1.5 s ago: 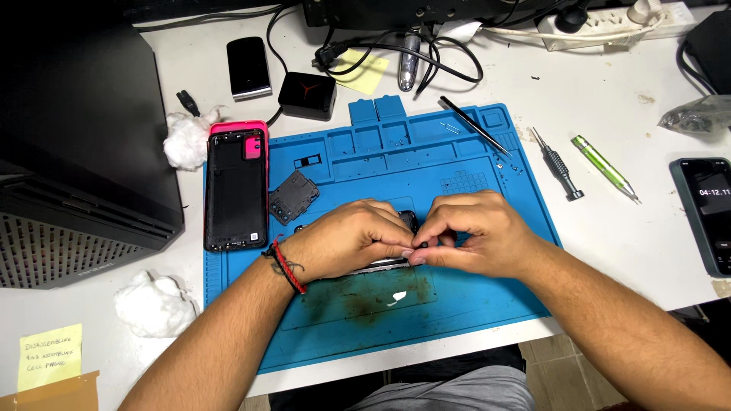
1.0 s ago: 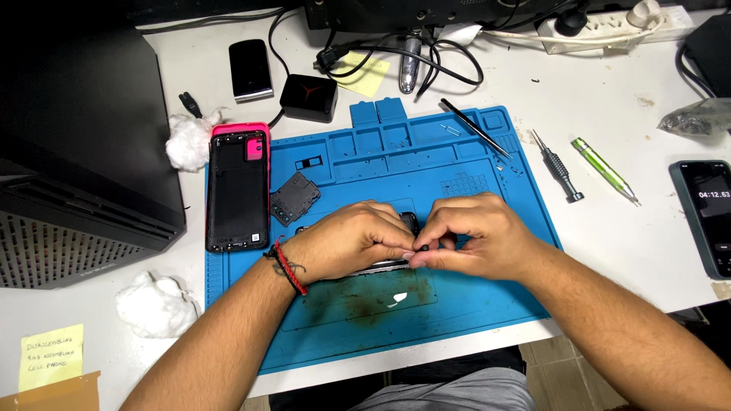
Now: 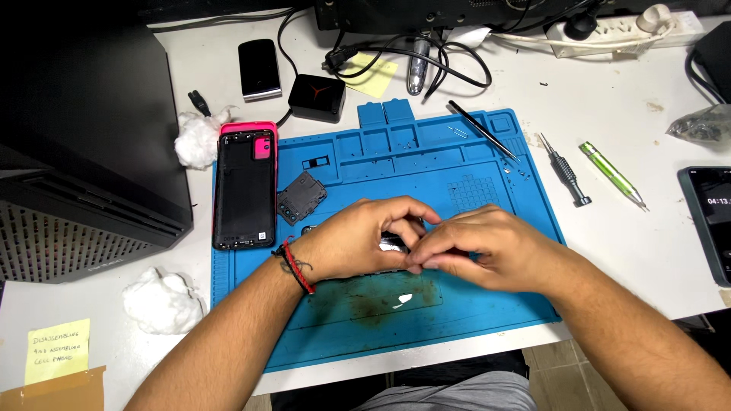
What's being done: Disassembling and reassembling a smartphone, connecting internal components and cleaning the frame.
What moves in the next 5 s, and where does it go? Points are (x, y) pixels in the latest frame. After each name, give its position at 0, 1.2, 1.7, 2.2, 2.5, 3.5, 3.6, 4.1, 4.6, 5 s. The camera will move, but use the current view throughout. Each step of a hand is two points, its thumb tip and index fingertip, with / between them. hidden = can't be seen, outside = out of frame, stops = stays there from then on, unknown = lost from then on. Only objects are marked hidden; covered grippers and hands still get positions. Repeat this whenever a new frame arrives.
small black screwdriver: hidden (416, 221) (380, 181) (382, 183) (385, 186) stops
black tweezers: (482, 130) (482, 130) (477, 125) (467, 194) (459, 249) (452, 241) stops
left hand: (419, 271)/(438, 225) (432, 246)/(426, 238) (395, 194)/(371, 201) (393, 198)/(371, 200) (394, 202)/(372, 203) (393, 206)/(373, 207) unknown
right hand: (423, 259)/(409, 260) (466, 189)/(462, 162) (495, 144)/(497, 133) (461, 214)/(461, 209) (439, 258)/(432, 254) stops

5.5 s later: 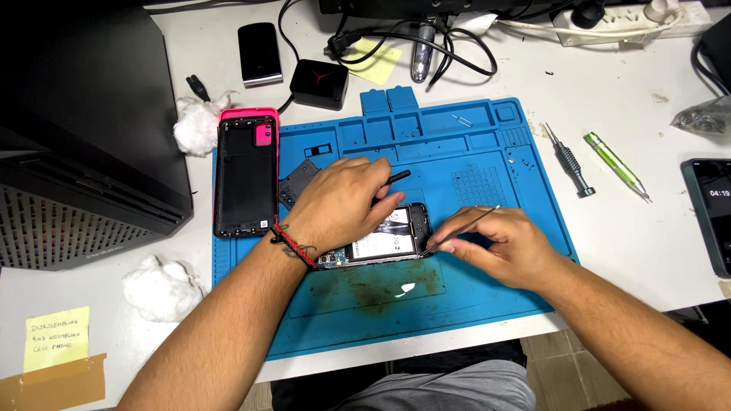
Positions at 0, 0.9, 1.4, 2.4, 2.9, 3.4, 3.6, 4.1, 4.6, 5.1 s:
small black screwdriver: (394, 178) (375, 154) (377, 151) (385, 167) (390, 165) (395, 176) stops
black tweezers: (461, 229) (455, 121) (496, 103) (465, 126) stops
silver metal opening pick: (479, 216) (479, 216) (479, 216) (479, 216) (476, 215) (477, 214) (464, 223) (427, 248) (422, 249) (421, 254)
left hand: (396, 197)/(378, 197) (381, 169)/(363, 179) (366, 162)/(358, 180) (372, 170)/(373, 166) (375, 177)/(380, 169) (362, 151)/(371, 143) (326, 119)/(336, 102) (413, 270)/(416, 209) (408, 274)/(414, 217) (408, 276)/(414, 218)
right hand: (440, 243)/(436, 241) (440, 137)/(437, 127) (499, 116)/(495, 100) (474, 172)/(474, 156) (483, 226)/(483, 217) (482, 226)/(481, 211) (462, 233)/(455, 225) (441, 253)/(433, 243) (434, 251)/(429, 247) (438, 259)/(436, 260)

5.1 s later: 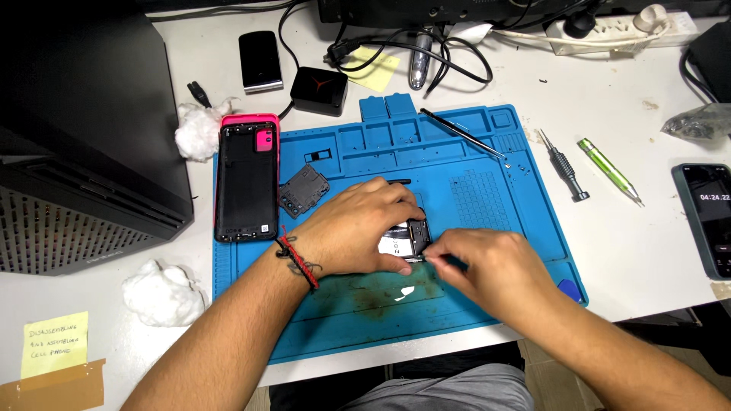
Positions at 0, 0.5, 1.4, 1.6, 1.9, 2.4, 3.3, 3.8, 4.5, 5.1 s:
small black screwdriver: (400, 182) (400, 182) (400, 182) (400, 182) (400, 182) (400, 182) (400, 182) (400, 182) (396, 177) (435, 187)
silver metal opening pick: (421, 257) (421, 270) (420, 260) (421, 269) (420, 267) (419, 260) (427, 261) (452, 210) hidden hidden
left hand: (408, 279)/(414, 221) (408, 278)/(423, 217) (409, 280)/(414, 218) (408, 278)/(423, 215) (407, 278)/(422, 214) (407, 277)/(422, 215) (409, 278)/(424, 215) (409, 277)/(411, 213) (377, 187)/(373, 182) (415, 211)/(416, 212)
right hand: (438, 261)/(436, 263) (434, 282)/(430, 277) (436, 262)/(432, 264) (436, 277)/(430, 274) (442, 274)/(428, 267) (438, 265)/(429, 264) (436, 270)/(436, 264) (458, 214)/(449, 194) (409, 182)/(407, 179) (415, 201)/(420, 195)

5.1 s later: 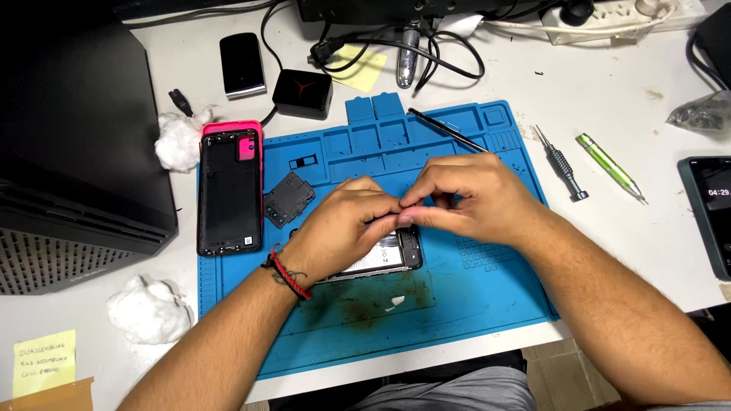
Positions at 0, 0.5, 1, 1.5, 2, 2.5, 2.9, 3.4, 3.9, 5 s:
small black screwdriver: (402, 210) (402, 213) (405, 213) (400, 219) (411, 221) (405, 219) (409, 216) (416, 209) (442, 219) (442, 215)
left hand: (403, 219)/(405, 220) (402, 220)/(404, 224) (400, 221)/(404, 226) (404, 226)/(400, 224) (406, 231)/(401, 194) (407, 232)/(407, 170) (404, 233)/(412, 167) (414, 227)/(411, 165) (417, 230)/(415, 169) (418, 232)/(418, 184)
right hand: (401, 211)/(405, 204) (401, 214)/(408, 207) (400, 217)/(408, 209) (400, 223)/(402, 217) (414, 225)/(401, 223) (399, 224)/(405, 219) (402, 229)/(403, 211) (398, 222)/(416, 206) (405, 216)/(421, 220) (403, 219)/(403, 218)

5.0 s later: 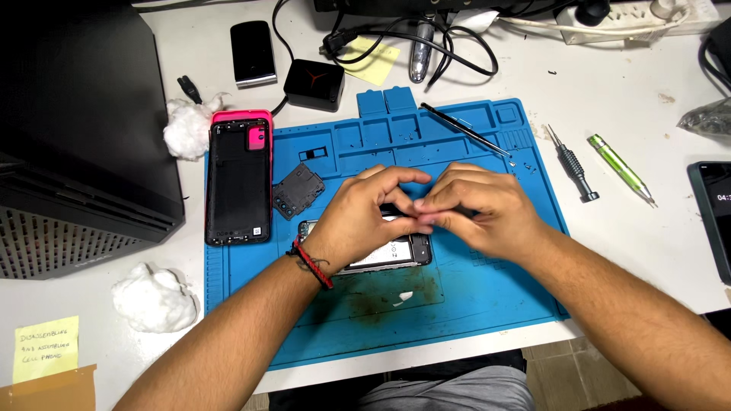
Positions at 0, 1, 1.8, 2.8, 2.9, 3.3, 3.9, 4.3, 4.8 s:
small black screwdriver: (455, 211) (456, 214) (456, 212) (456, 219) (457, 218) (430, 202) (441, 190) stops
left hand: (429, 228)/(432, 179) (428, 226)/(431, 190) (422, 231)/(427, 184) (429, 232)/(428, 187) (431, 230)/(428, 186) (423, 220)/(423, 190) (412, 218)/(429, 198) (415, 220)/(427, 203) (417, 222)/(427, 202)
right hand: (416, 214)/(417, 213) (418, 218)/(430, 221) (422, 213)/(418, 212) (419, 221)/(416, 220) (420, 218)/(413, 219) (437, 199)/(428, 191) (465, 175)/(470, 162) (464, 182)/(475, 168) (463, 186)/(477, 172)

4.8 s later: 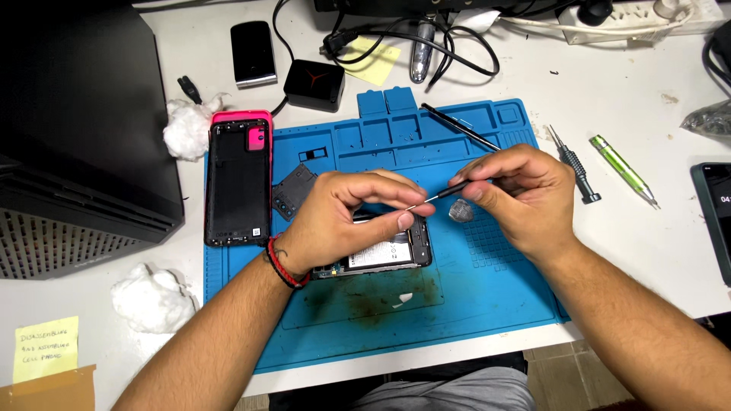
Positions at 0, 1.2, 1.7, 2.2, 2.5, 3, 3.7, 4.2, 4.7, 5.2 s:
small black screwdriver: (440, 195) (442, 182) (437, 188) (387, 177) (438, 204) (437, 208) (426, 213) (430, 219) (437, 219) (434, 213)
left hand: (416, 227)/(426, 207) (396, 185)/(404, 183) (417, 209)/(423, 200) (376, 191)/(379, 184) (424, 223)/(431, 215) (420, 225)/(427, 220) (422, 228)/(426, 204) (427, 230)/(430, 194) (425, 231)/(429, 189) (428, 229)/(430, 184)
right hand: (462, 190)/(476, 176) (447, 180)/(474, 155) (432, 193)/(443, 175) (426, 268)/(415, 206) (432, 213)/(436, 187) (431, 211)/(437, 197) (434, 215)/(432, 210) (428, 220)/(426, 221) (421, 229)/(415, 220) (434, 212)/(416, 204)

